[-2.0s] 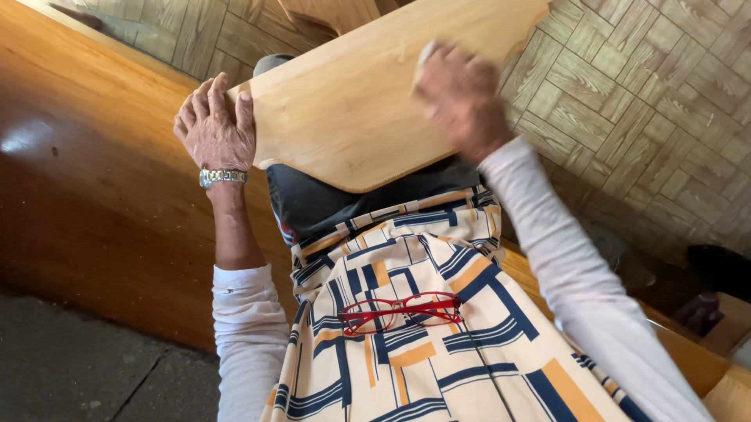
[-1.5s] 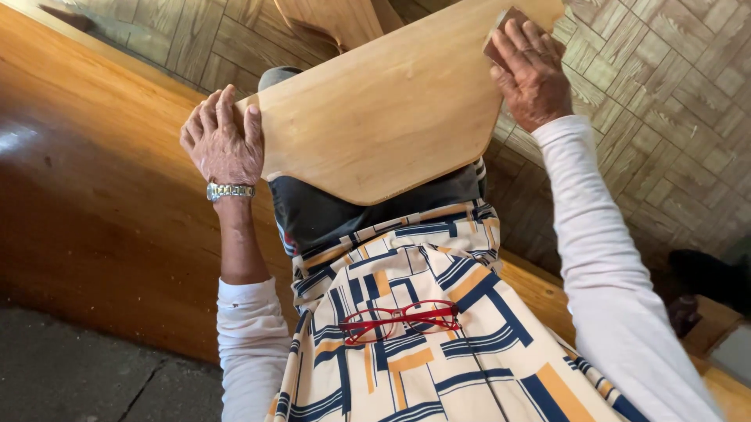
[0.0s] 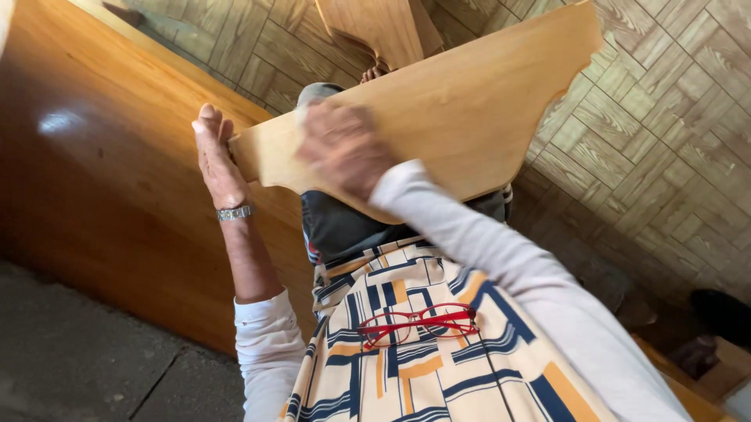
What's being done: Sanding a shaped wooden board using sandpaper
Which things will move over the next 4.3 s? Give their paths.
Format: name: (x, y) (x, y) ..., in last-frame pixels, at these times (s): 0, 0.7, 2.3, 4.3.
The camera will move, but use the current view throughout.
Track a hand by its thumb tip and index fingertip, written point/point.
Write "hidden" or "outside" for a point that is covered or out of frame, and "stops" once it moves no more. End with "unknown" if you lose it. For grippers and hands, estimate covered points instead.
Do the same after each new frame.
shaped light wooden board: (434, 123) (419, 132) (468, 207) (447, 157)
brown sandpaper block: (319, 127) (577, 33) (327, 261) (359, 159)
left hand: (198, 126)/(208, 106) (257, 128)/(267, 134) (311, 304)/(266, 267) (293, 246)/(242, 224)
right hand: (310, 159)/(300, 137) (543, 46)/(553, 14) (323, 311)/(322, 308) (336, 187)/(353, 207)

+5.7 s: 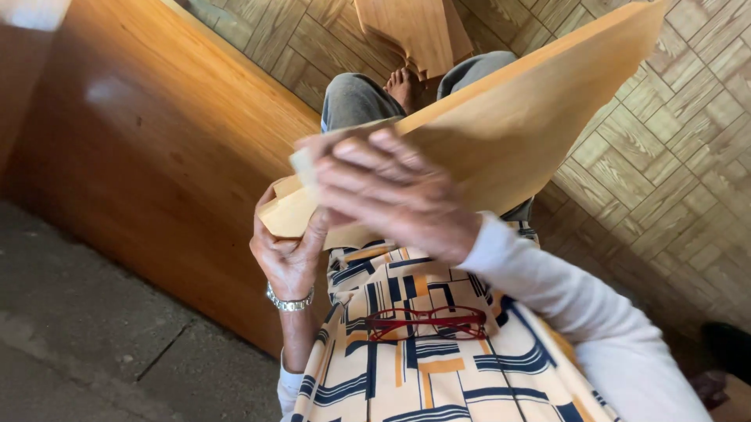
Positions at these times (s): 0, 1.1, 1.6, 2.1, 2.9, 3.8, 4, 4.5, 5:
shaped light wooden board: (475, 147) (449, 159) (446, 153) (443, 179) (470, 184) (493, 176) (488, 171) (504, 195) (504, 196)
brown sandpaper block: (334, 152) (518, 61) (386, 113) (551, 59) (314, 201) (357, 190) (422, 163) (532, 133) (598, 116)
left hand: (325, 217)/(279, 185) (327, 206)/(285, 178) (310, 217)/(265, 193) (332, 223)/(294, 184) (347, 237)/(312, 196) (303, 254)/(276, 224) (330, 257)/(271, 223) (334, 268)/(286, 230) (330, 278)/(288, 244)
right hand: (361, 184)/(325, 182) (502, 80)/(489, 66) (380, 128)/(374, 136) (542, 107)/(536, 116) (344, 240)/(308, 209) (341, 231)/(318, 236) (402, 195)/(393, 198) (551, 155)/(521, 141) (603, 127)/(584, 143)

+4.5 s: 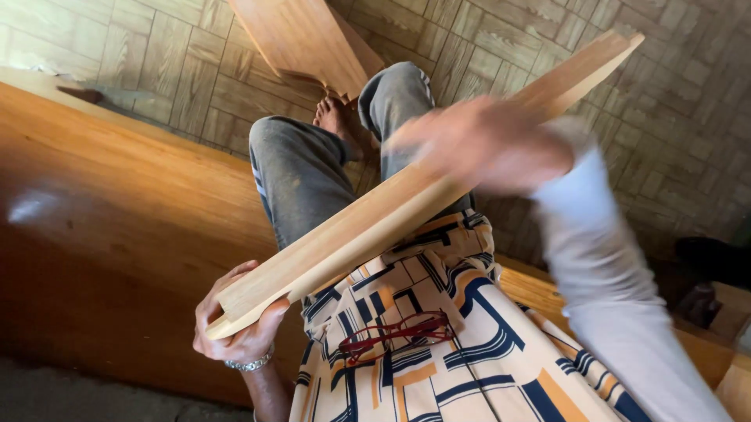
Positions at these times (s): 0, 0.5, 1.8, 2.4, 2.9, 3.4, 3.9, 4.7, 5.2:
shaped light wooden board: (422, 193) (425, 194) (388, 187) (376, 177) (371, 155) (377, 147) (368, 150) (380, 146) (371, 153)
brown sandpaper block: (422, 135) (458, 109) (430, 87) (344, 120) (402, 80) (461, 39) (374, 100) (460, 30) (384, 134)
left hand: (286, 309)/(231, 288) (287, 319)/(239, 300) (259, 287)/(213, 276) (242, 254)/(214, 251) (239, 211)/(223, 214) (258, 204)/(207, 184) (276, 187)/(245, 169) (266, 184)/(241, 181) (199, 216)/(215, 203)
right hand: (447, 148)/(415, 144) (466, 116)/(455, 134) (414, 111)/(400, 120) (294, 171)/(299, 162) unknown

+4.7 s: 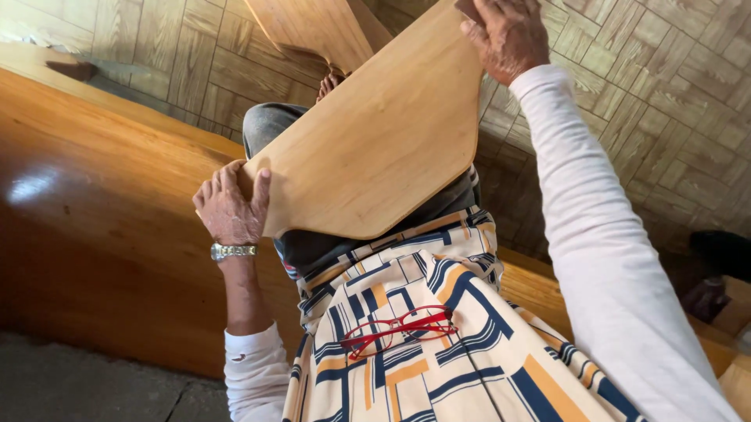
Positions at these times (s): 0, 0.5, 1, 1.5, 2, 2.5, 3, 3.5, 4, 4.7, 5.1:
shaped light wooden board: (387, 135) (378, 142) (388, 131) (365, 150) (377, 138) (362, 140) (362, 133) (366, 134) (362, 132) (358, 126) (362, 124)
brown sandpaper block: (481, 9) (392, 124) (275, 182) (438, 37) (259, 223) (436, 38) (470, 84) (429, 160) (354, 212) (368, 195) (224, 204)
left hand: (267, 173)/(243, 168) (200, 203)/(217, 189) (183, 221)/(218, 181) (179, 218)/(218, 187) (171, 232)/(208, 190) (196, 180)/(190, 175) (185, 163)/(192, 154) (188, 163)/(189, 160) (163, 179)/(179, 163) (136, 209)/(175, 176) (132, 222)/(169, 179)
right hand: (461, 31)/outside (399, 151)/(389, 114) (278, 208)/(259, 184) (420, 64)/(425, 37) (262, 250)/(236, 223) (422, 71)/(423, 39) (462, 109)/(453, 79) (420, 164)/(425, 143) (352, 246)/(326, 217) (366, 229)/(337, 203) (228, 240)/(199, 218)

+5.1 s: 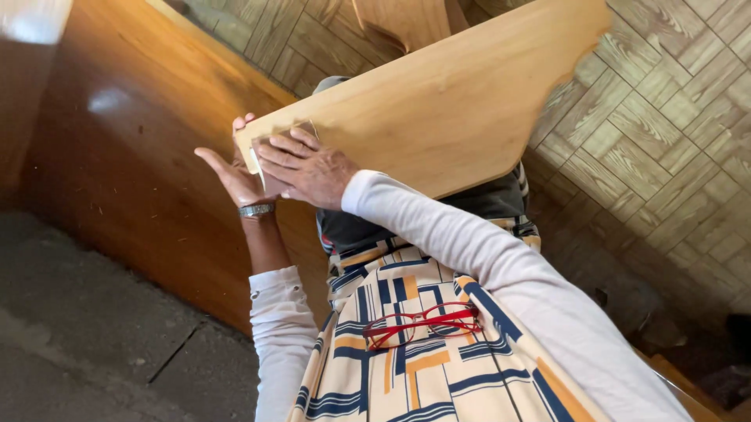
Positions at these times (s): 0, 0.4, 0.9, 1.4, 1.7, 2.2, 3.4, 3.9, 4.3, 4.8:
brown sandpaper block: (285, 158) (390, 194) (360, 133) (434, 74) (287, 151) (533, 62) (366, 131) (430, 113) (581, 32) (442, 53)
left hand: (198, 154)/(240, 122) (201, 148)/(242, 117) (232, 137)/(245, 123) (217, 136)/(256, 117) (200, 150)/(246, 120) (245, 122)/(257, 111) (276, 128)/(230, 106) (369, 125)/(340, 85) (339, 121)/(311, 83) (378, 161)/(352, 115)
right hand: (280, 194)/(260, 165) (377, 224)/(361, 197) (377, 142)/(371, 116) (437, 78)/(432, 57) (284, 168)/(278, 145) (513, 79)/(523, 53) (358, 153)/(348, 120) (431, 115)/(437, 83) (552, 41)/(570, 8) (429, 68)/(435, 49)

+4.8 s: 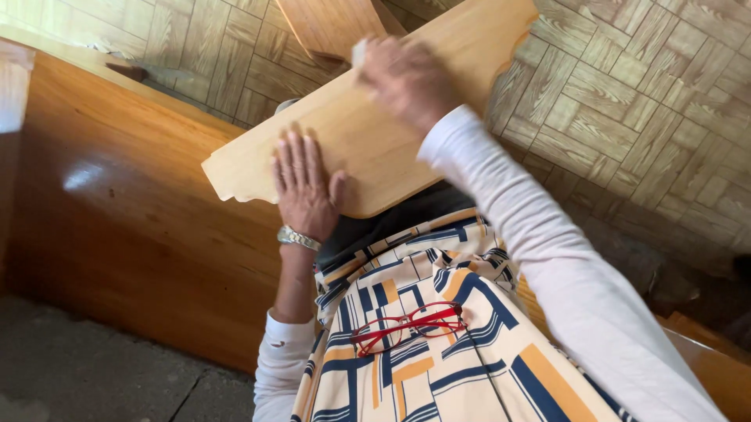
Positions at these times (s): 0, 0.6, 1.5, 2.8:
shaped light wooden board: (375, 117) (384, 113) (384, 119) (446, 115)
brown sandpaper block: (375, 61) (415, 172) (497, 31) (486, 76)
left hand: (342, 172)/(309, 136) (379, 212)/(359, 158) (345, 196)/(339, 151) (384, 179)/(398, 137)
right hand: (368, 77)/(368, 58) (408, 186)/(401, 159) (472, 54)/(478, 40) (463, 100)/(476, 64)

